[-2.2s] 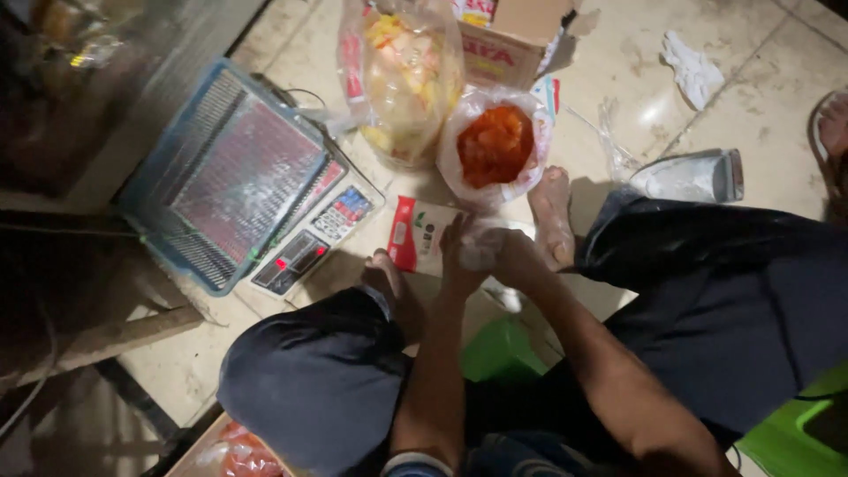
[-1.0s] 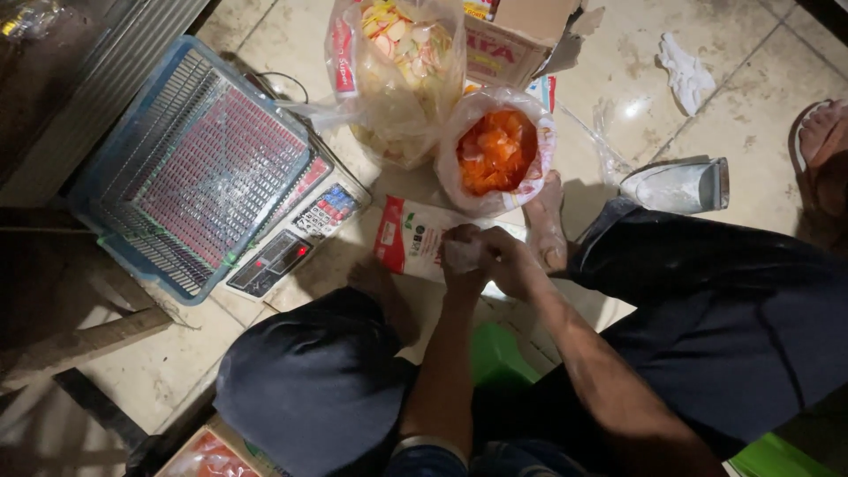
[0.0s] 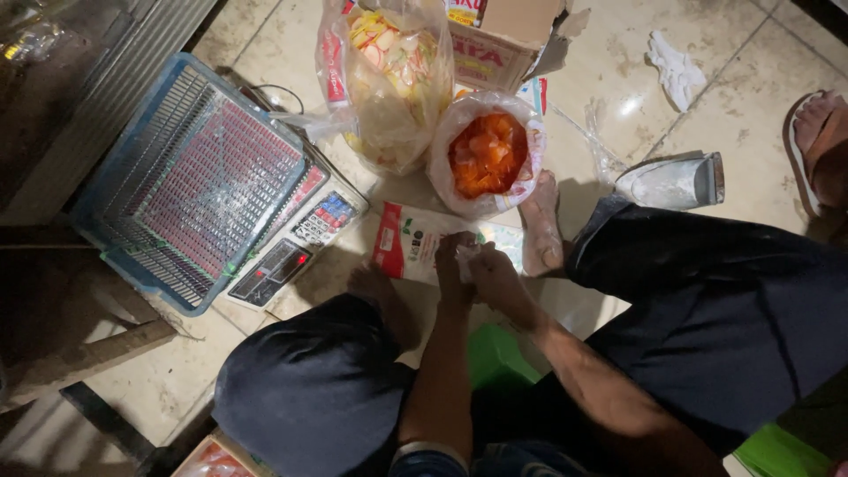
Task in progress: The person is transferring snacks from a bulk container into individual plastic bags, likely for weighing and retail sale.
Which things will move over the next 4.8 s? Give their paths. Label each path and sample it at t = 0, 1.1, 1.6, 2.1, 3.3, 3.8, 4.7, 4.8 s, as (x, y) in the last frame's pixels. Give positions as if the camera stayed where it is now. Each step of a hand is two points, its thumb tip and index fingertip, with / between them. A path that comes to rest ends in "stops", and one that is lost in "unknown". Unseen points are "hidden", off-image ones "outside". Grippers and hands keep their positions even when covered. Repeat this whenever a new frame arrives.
small clear bag of orange crackers: (466, 261) (451, 286) (448, 288) (472, 287) (439, 236) outside (497, 472) (482, 399)
left hand: (483, 251)/(472, 239) (483, 254)/(474, 259) (478, 256)/(470, 262) (475, 264)/(467, 248) (435, 233)/(420, 220) (492, 439)/(493, 435) (468, 385)/(472, 376) (451, 338)/(455, 341)
right hand: (474, 258)/(475, 272) (453, 285)/(456, 279) (444, 289)/(452, 294) (469, 257)/(466, 258) (463, 240)/(456, 243) outside/(511, 441) (469, 367)/(460, 365) (461, 324)/(452, 321)

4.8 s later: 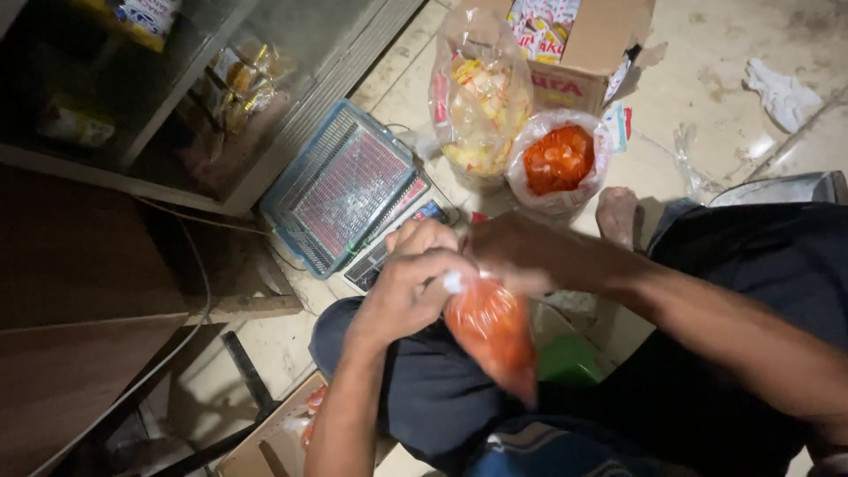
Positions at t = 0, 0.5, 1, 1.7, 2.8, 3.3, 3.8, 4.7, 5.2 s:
small clear bag of orange crackers: (493, 331) (508, 283) (506, 267) (508, 262) (521, 257) (524, 258) (524, 261) (530, 258) (522, 256)
left hand: (470, 274)/(475, 280) (492, 243)/(493, 246) (503, 269)/(512, 259) (510, 260)/(513, 256) (521, 263)/(523, 255) (530, 262)/(530, 261) (524, 270)/(526, 270) (527, 273)/(522, 281) (530, 271)/(521, 268)
right hand: (486, 277)/(481, 276) (501, 263)/(508, 246) (515, 268)/(507, 262) (518, 259)/(518, 249) (516, 272)/(528, 267) (526, 266)/(530, 273) (530, 257)/(534, 262) (529, 276)/(534, 273) (523, 277)/(521, 271)

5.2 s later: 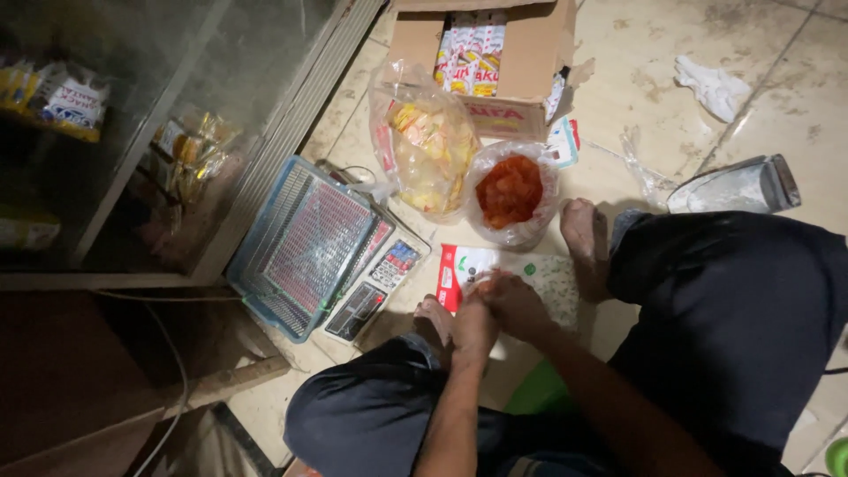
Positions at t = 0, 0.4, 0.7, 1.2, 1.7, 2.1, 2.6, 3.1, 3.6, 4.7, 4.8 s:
small clear bag of orange crackers: (482, 285) (485, 289) (484, 303) (495, 305) (502, 297) (503, 294) (488, 235) (283, 358) outside outside outside
left hand: (493, 298)/(485, 294) (489, 321)/(490, 327) (484, 332)/(484, 345) (505, 327)/(502, 337) (505, 308)/(505, 315) (496, 306)/(502, 308) (443, 269)/(432, 251) outside/(220, 461) outside (155, 318)/(122, 313) (188, 264)/(161, 256)
right hand: (486, 308)/(484, 301) (483, 312)/(483, 293) (486, 313)/(487, 302) (501, 308)/(498, 297) (513, 316)/(493, 293) (500, 314)/(496, 297) (492, 238)/(494, 237) outside/(175, 435) outside (446, 240)/(440, 231) (471, 253)/(460, 242)

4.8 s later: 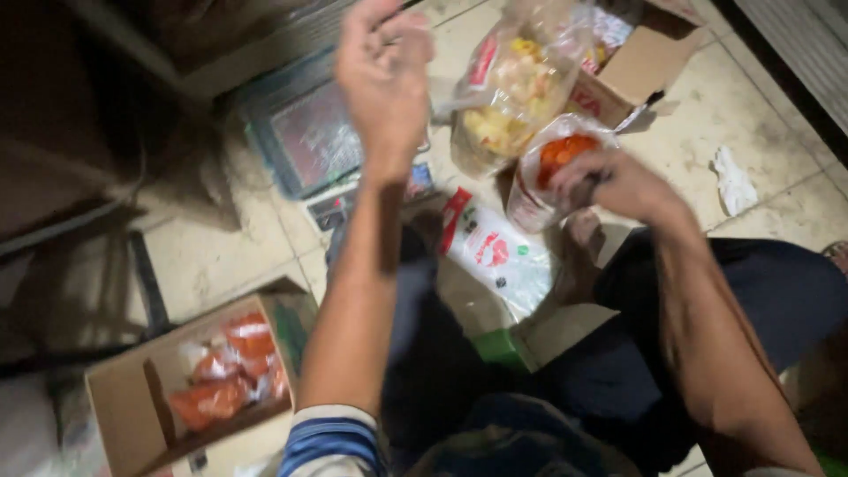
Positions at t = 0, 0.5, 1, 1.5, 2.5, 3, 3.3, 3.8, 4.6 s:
clear plastic bag: hidden hidden hidden hidden hidden hidden (509, 261) (657, 154) (678, 79)
red and white pack of plastic bags: (494, 252) (506, 244) (539, 247) (514, 246) (513, 247) (507, 247) (494, 242) (521, 249) (521, 249)
left hand: (418, 31)/(398, 5) outside outside outside outside (533, 3)/outside (521, 16)/(508, 1) (566, 74)/(572, 35) (568, 35)/(567, 28)
right hand: (566, 200)/(557, 188) (498, 266)/(501, 267) (495, 231)/(504, 234) (493, 238)/(488, 236) (501, 236)/(494, 233) (485, 257)/(485, 254) (473, 255)/(474, 256) (663, 79)/(654, 88) (726, 48)/(707, 40)

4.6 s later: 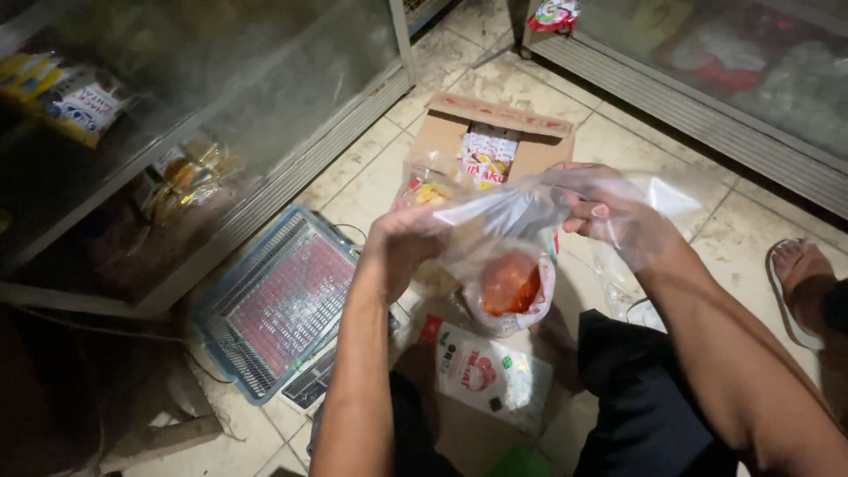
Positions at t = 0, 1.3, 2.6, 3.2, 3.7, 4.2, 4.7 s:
clear plastic bag: (543, 212) (494, 198) (493, 193) (493, 186) (453, 179) (477, 198) (485, 193)
left hand: (439, 215)/(440, 203) (470, 203)/(478, 176) (452, 168)/(470, 174) (514, 210)/(478, 185) (424, 183)/(409, 170) (469, 198)/(462, 177) (487, 189)/(487, 165)
right hand: (572, 174)/(555, 171) (517, 189)/(513, 187) (512, 160)/(511, 184) (524, 170)/(531, 175) (498, 196)/(459, 194) (524, 175)/(496, 171) (508, 219)/(503, 204)

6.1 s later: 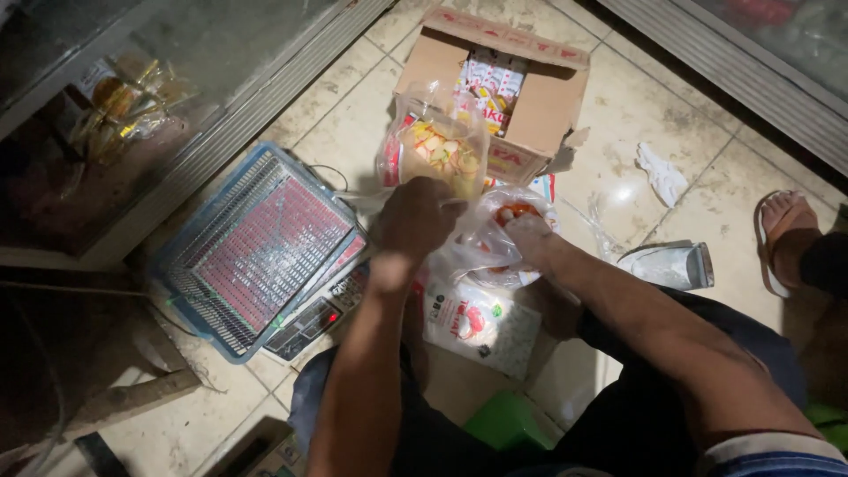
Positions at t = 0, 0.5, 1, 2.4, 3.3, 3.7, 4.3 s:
clear plastic bag: (466, 245) (477, 248) (497, 245) (502, 233) (484, 247) (505, 250) (501, 251)
handful of orange crackers: hidden (503, 219) (530, 208) hidden hidden hidden hidden
left hand: (456, 211)/(454, 203) (463, 221)/(458, 216) (481, 221)/(471, 225) (488, 190)/(483, 202) (471, 217)/(469, 222) (486, 224)/(482, 230) (476, 200)/(481, 211)
right hand: (503, 241)/(506, 228) (503, 235)/(495, 234) (523, 212)/(524, 195) (490, 267)/(494, 233) (493, 233)/(493, 233) (520, 212)/(517, 197) (496, 224)/(494, 207)

